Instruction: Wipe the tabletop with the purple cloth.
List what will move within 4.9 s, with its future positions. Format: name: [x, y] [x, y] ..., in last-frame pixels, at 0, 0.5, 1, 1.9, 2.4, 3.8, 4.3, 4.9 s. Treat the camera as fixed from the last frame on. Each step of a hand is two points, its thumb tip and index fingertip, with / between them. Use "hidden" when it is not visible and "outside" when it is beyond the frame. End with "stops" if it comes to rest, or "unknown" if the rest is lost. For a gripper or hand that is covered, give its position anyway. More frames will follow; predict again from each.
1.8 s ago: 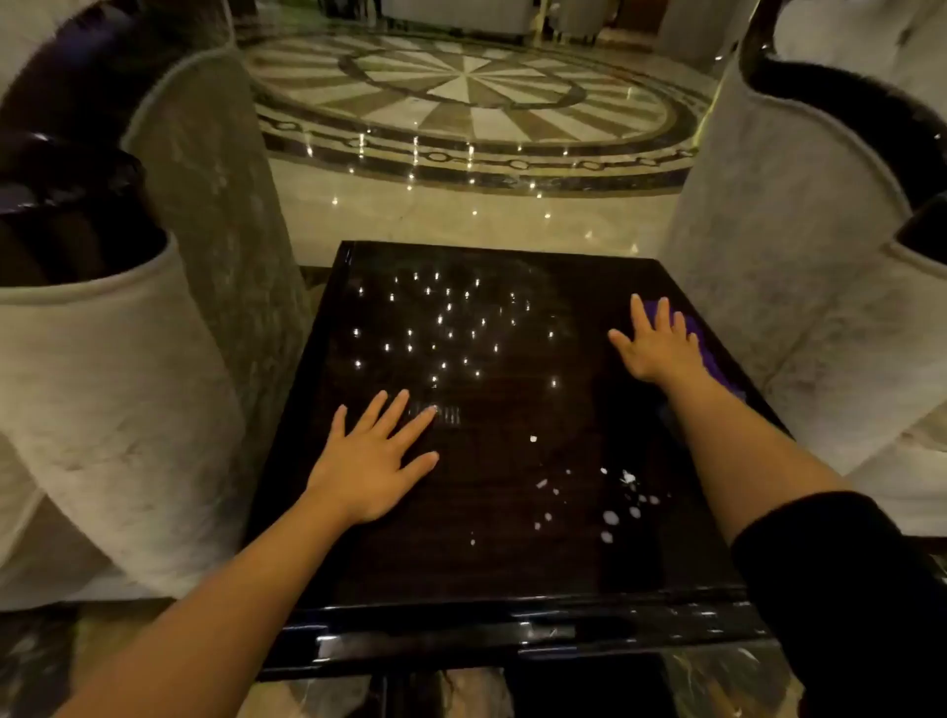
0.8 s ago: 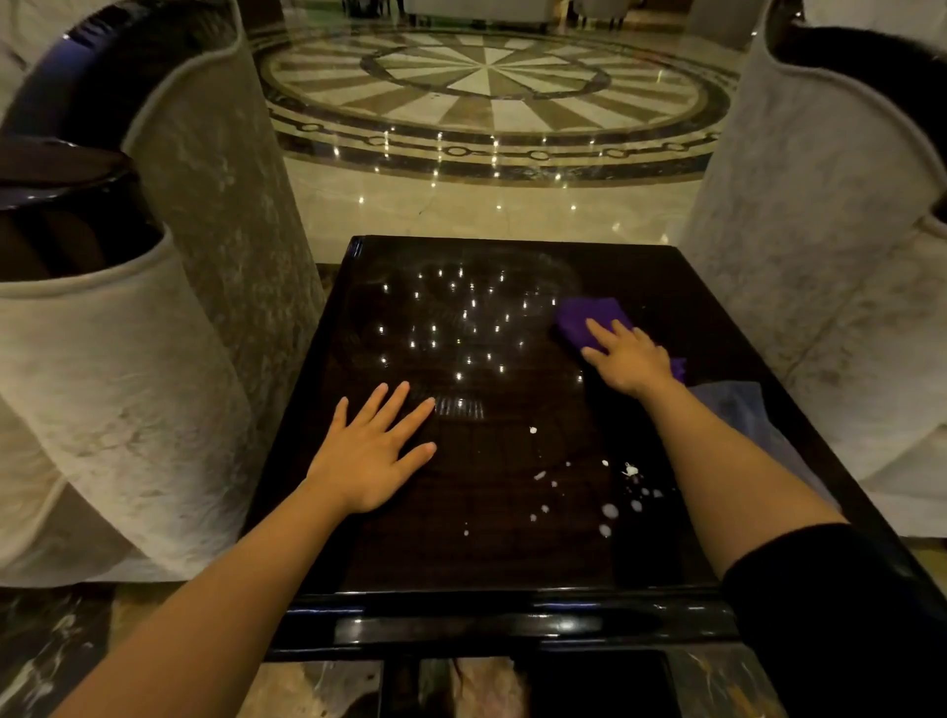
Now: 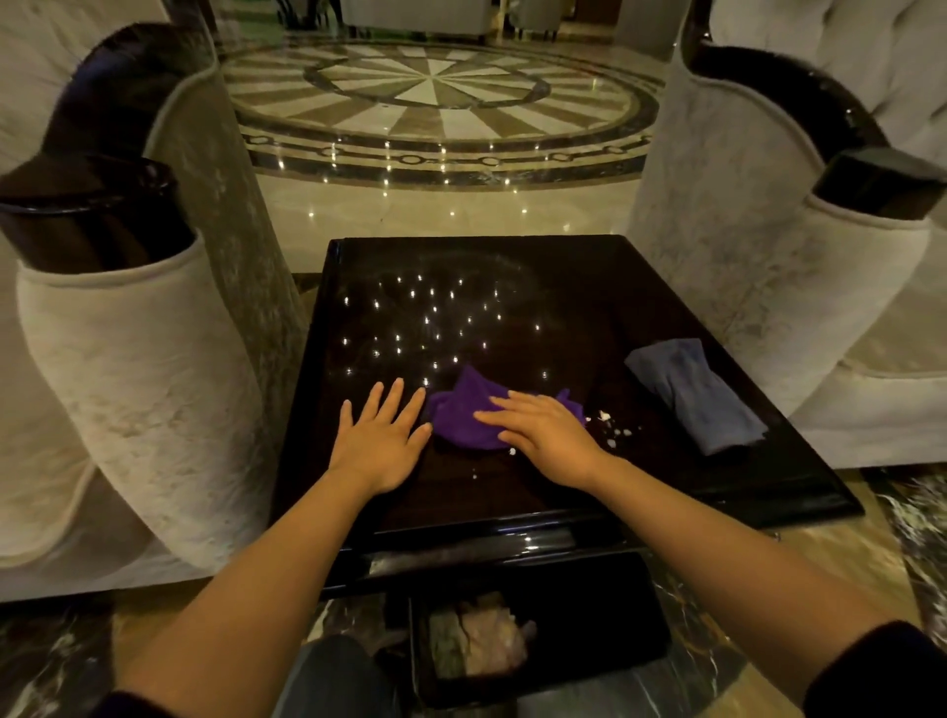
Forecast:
purple cloth: [491, 413] [494, 533] [589, 390] [589, 398] [515, 531] [563, 546] [566, 364] [562, 394]
left hand: [427, 422]/[417, 383] [427, 428]/[417, 388] [427, 427]/[417, 388] [427, 430]/[417, 390] [426, 428]/[416, 389] [538, 501]/[537, 496] [529, 323]/[537, 296] [531, 383]/[526, 368]
right hand: [497, 431]/[475, 409] [521, 552]/[490, 538] [625, 370]/[600, 340] [583, 392]/[573, 369] [517, 528]/[494, 489] [588, 526]/[567, 475] [601, 354]/[600, 307] [573, 400]/[579, 397]

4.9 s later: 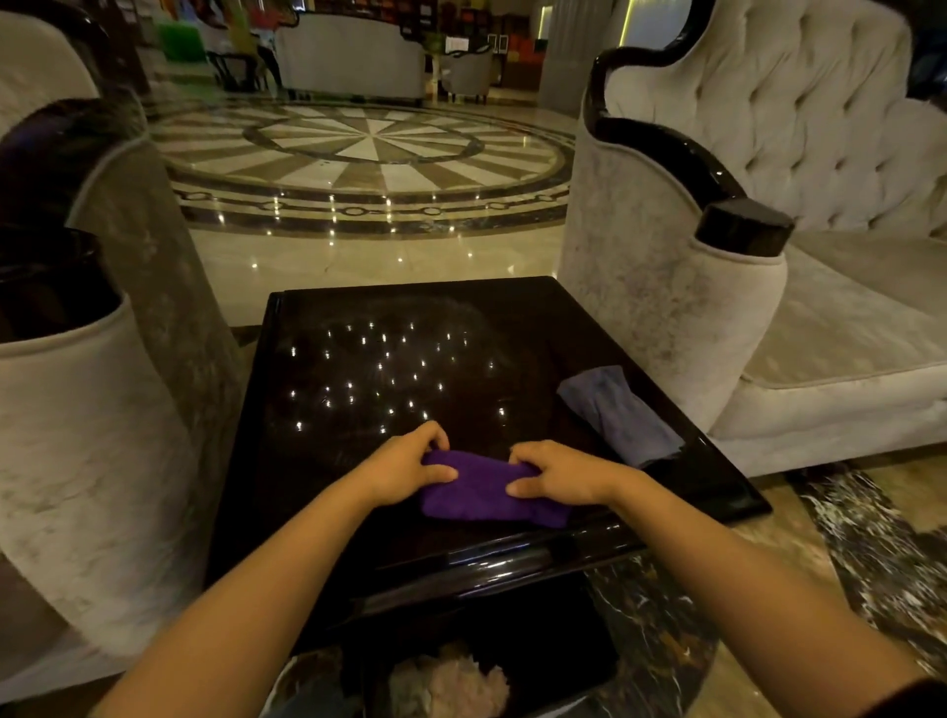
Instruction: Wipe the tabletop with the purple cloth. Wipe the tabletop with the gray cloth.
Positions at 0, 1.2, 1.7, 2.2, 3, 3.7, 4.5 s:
purple cloth: [485, 489] [547, 366] [556, 382] stops
gray cloth: [620, 415] [620, 415] [622, 459] [612, 487] outside [455, 494] [426, 501]
left hand: [454, 478]/[449, 460] [396, 449]/[391, 418] [393, 451]/[388, 421] [360, 476]/[354, 438] [336, 518]/[329, 475] stops
right hand: [497, 494]/[503, 492] [548, 377]/[556, 359] [576, 442]/[583, 413] [575, 454]/[585, 423] [459, 575]/[444, 526] [482, 402]/[476, 369] [425, 454]/[421, 420]

